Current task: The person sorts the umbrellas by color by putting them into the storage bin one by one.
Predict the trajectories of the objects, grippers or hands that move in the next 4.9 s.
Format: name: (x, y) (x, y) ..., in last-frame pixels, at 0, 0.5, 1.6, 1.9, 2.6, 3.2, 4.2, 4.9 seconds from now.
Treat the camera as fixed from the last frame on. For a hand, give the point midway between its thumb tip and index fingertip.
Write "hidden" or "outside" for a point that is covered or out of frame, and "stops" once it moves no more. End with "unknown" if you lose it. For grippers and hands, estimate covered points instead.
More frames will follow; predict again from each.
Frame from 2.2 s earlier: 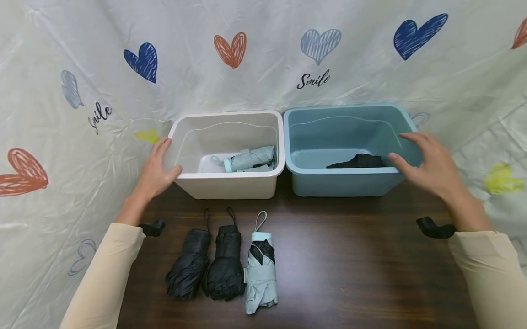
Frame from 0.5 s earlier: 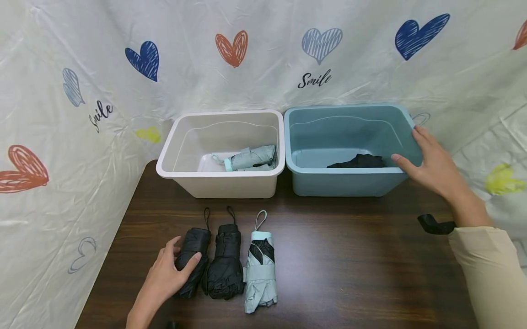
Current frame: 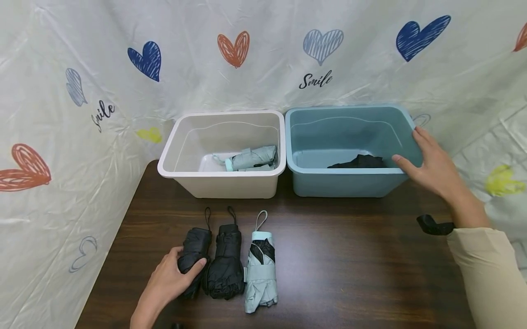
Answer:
black folded umbrella: (193, 260) (194, 259) (192, 257) (193, 255) (204, 243) (214, 231) (258, 185) (287, 157)
left hand: (199, 253) (202, 253) (198, 253) (199, 250) (213, 240) (224, 229) (265, 181) (297, 153)

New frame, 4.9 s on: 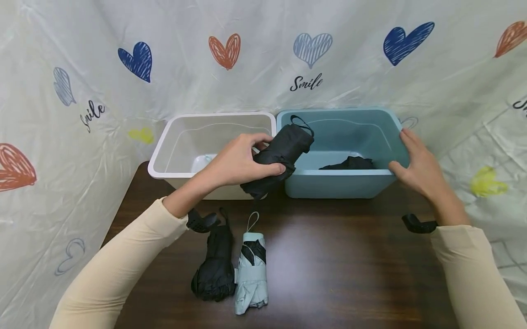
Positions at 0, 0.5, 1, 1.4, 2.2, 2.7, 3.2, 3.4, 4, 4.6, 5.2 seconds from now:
black folded umbrella: (278, 158) (306, 132) (317, 119) (327, 124) (324, 157) stops
left hand: (287, 154) (316, 129) (327, 116) (337, 121) (288, 132) (252, 163) (232, 195) (223, 202) (214, 240) (222, 249) (223, 252)

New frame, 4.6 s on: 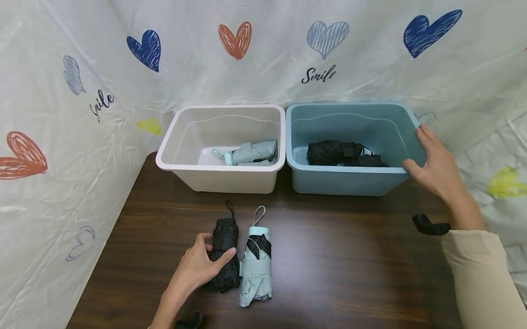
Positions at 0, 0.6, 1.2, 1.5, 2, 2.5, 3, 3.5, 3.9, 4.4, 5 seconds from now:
black folded umbrella: (223, 256) (224, 256) (222, 255) (222, 253) (225, 243) (239, 221) (264, 177) (293, 145) (315, 123) (330, 116) (335, 146)
left hand: (228, 243) (229, 245) (228, 246) (228, 244) (233, 234) (247, 217) (271, 174) (299, 144) (320, 124) (337, 118) (343, 128)

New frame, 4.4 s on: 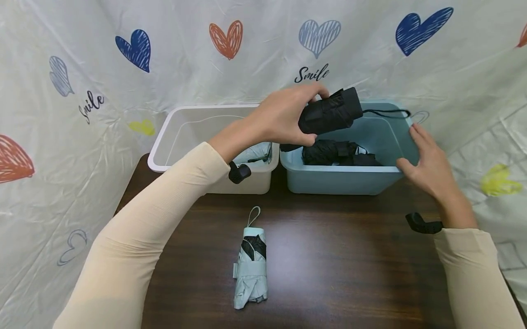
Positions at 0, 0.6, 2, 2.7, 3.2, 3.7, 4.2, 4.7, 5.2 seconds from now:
black folded umbrella: (323, 115) (328, 146) (315, 162) stops
left hand: (330, 117) (336, 127) (258, 161) (244, 208) (247, 232) (254, 248) (259, 257) (261, 259) (263, 262)

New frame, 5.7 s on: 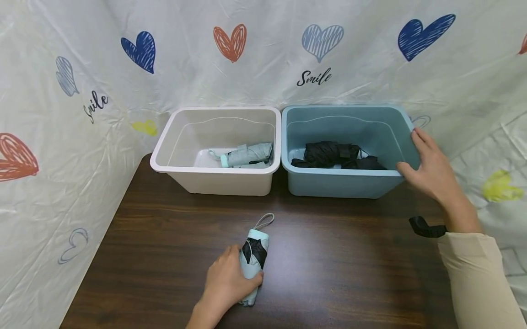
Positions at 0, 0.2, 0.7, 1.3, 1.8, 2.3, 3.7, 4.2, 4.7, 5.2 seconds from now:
light blue folded umbrella: (252, 266) (248, 266) (230, 250) (181, 188) (178, 137) (183, 126) (205, 158) stops
left hand: (258, 263) (257, 262) (238, 244) (193, 183) (190, 128) (195, 120) (180, 118) (175, 147) (181, 170) (184, 194)

